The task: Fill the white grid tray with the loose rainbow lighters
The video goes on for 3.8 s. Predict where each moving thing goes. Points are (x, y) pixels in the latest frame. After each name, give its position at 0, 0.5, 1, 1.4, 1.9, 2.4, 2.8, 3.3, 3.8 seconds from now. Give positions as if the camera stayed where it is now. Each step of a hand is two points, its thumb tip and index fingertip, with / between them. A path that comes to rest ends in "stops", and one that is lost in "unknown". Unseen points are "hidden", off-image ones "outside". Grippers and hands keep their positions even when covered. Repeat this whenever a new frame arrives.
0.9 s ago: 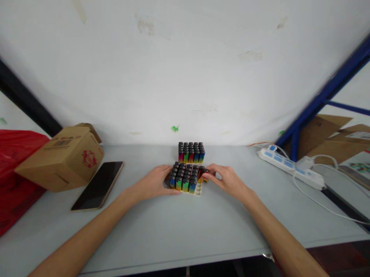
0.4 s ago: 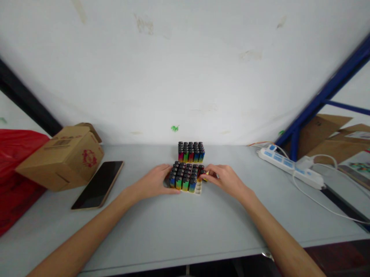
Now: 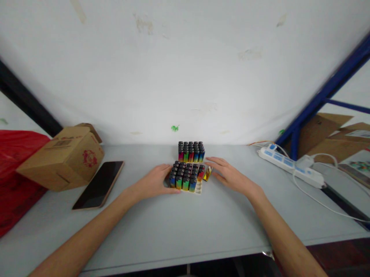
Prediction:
yellow rainbow lighter with black top: (208, 173) (218, 158) (216, 167) (213, 170) (214, 168) (211, 172) (213, 170) (207, 175) (202, 177)
right hand: (211, 171)/(202, 166) (215, 159)/(213, 159) (212, 156)/(210, 163) (209, 157)/(215, 176) (209, 154)/(214, 174) (206, 160)/(213, 177) (211, 157)/(207, 171) (202, 173)/(203, 174) (199, 180)/(205, 178)

